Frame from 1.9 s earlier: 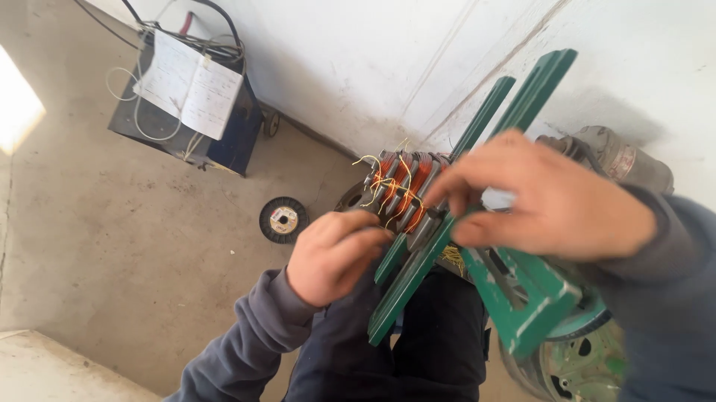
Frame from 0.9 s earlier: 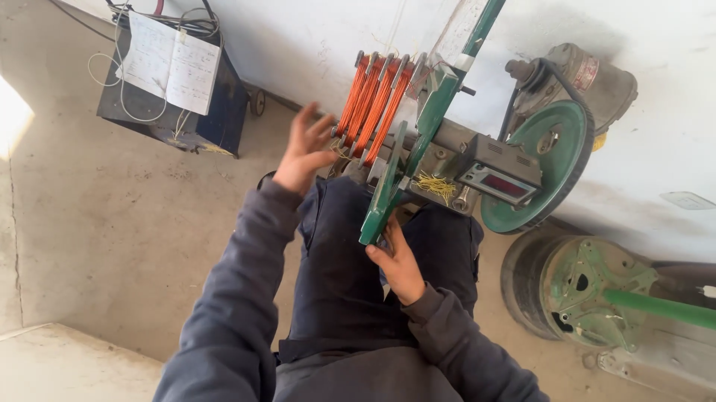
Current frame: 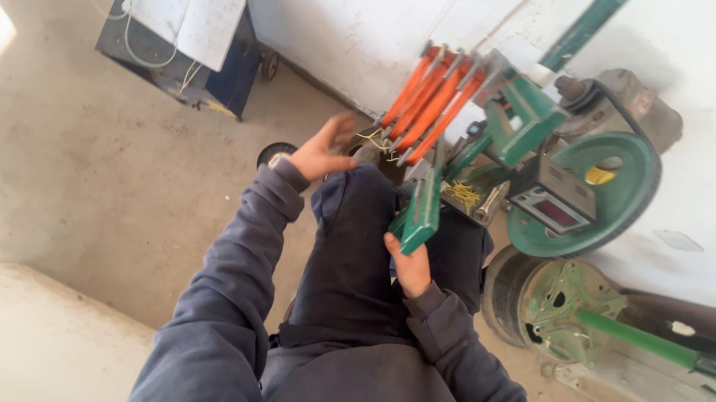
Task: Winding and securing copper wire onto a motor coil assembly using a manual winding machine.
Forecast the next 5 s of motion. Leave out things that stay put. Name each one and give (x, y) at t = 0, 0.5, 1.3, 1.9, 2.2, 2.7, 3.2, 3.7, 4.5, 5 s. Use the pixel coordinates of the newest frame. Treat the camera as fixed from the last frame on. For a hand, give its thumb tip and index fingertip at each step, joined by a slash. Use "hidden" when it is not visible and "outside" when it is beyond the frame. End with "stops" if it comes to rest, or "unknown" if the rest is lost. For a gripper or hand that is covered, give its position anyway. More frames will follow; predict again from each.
green winding frame with copper coils: (464, 123) (477, 118) (475, 120) (469, 125) (472, 125) (474, 118) (474, 115) (477, 116) (476, 120) (479, 113)
bunch of yellow tie wires: (378, 142) (387, 141) (384, 147) (388, 144) (389, 146) (389, 145) (389, 146) (393, 138) (393, 149) (399, 140)
left hand: (353, 166)/(353, 119) (409, 168)/(403, 115) (379, 169)/(384, 148) (404, 166)/(400, 127) (392, 168)/(401, 146) (388, 167)/(400, 174) (392, 164)/(388, 183) (407, 177)/(382, 110) (393, 164)/(402, 167) (390, 152)/(394, 175)
right hand: (388, 238)/(395, 217) (386, 234)/(395, 211) (393, 261)/(401, 232) (383, 251)/(388, 231) (386, 251)/(390, 231) (388, 249)/(394, 228) (390, 249)/(395, 226) (391, 244)/(396, 224) (392, 252)/(397, 229) (409, 265)/(410, 232)

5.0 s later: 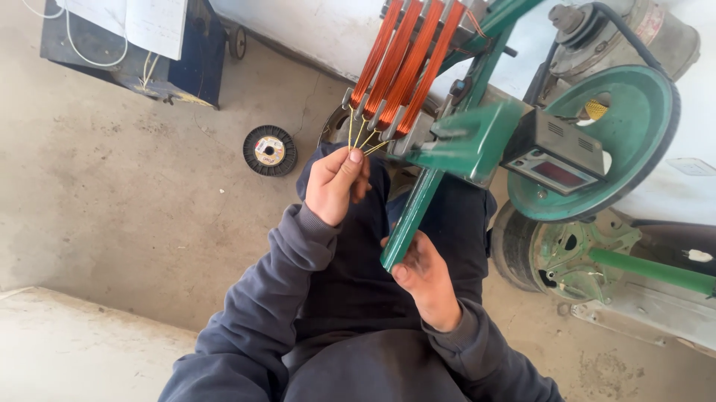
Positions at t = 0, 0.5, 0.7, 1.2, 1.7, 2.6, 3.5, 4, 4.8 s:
red and black cutting pliers: hidden hidden hidden hidden (679, 226) (382, 185) (376, 185) (371, 183) (369, 176)
right hand: (396, 269)/(395, 227) (453, 244)/(447, 234) (537, 189)/(541, 181) (557, 136)/(558, 127) (681, 226)/(706, 207) (381, 226)/(361, 185) (363, 224)/(353, 203) (368, 225)/(351, 189) (362, 219)/(351, 197)

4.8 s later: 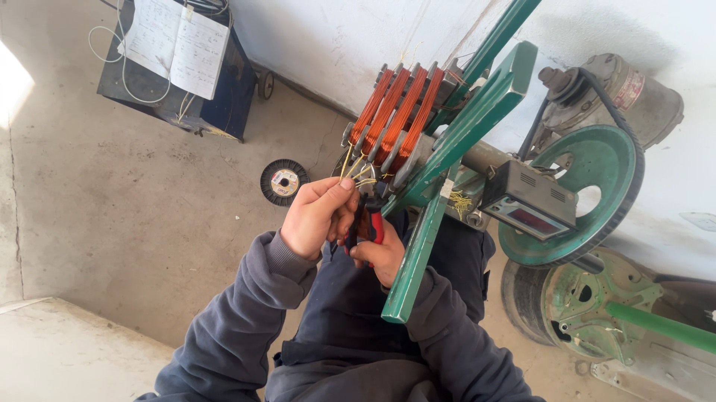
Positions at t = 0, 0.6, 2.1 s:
bunch of yellow tie wires: (356, 170) (349, 168) (341, 170)
red and black cutting pliers: (366, 210) (362, 203) (352, 199)
left hand: (344, 178)/(351, 208) (335, 175)/(344, 205) (323, 171)/(335, 200)
right hand: (356, 250)/(348, 228) (357, 245)/(342, 210) (353, 239)/(334, 208)

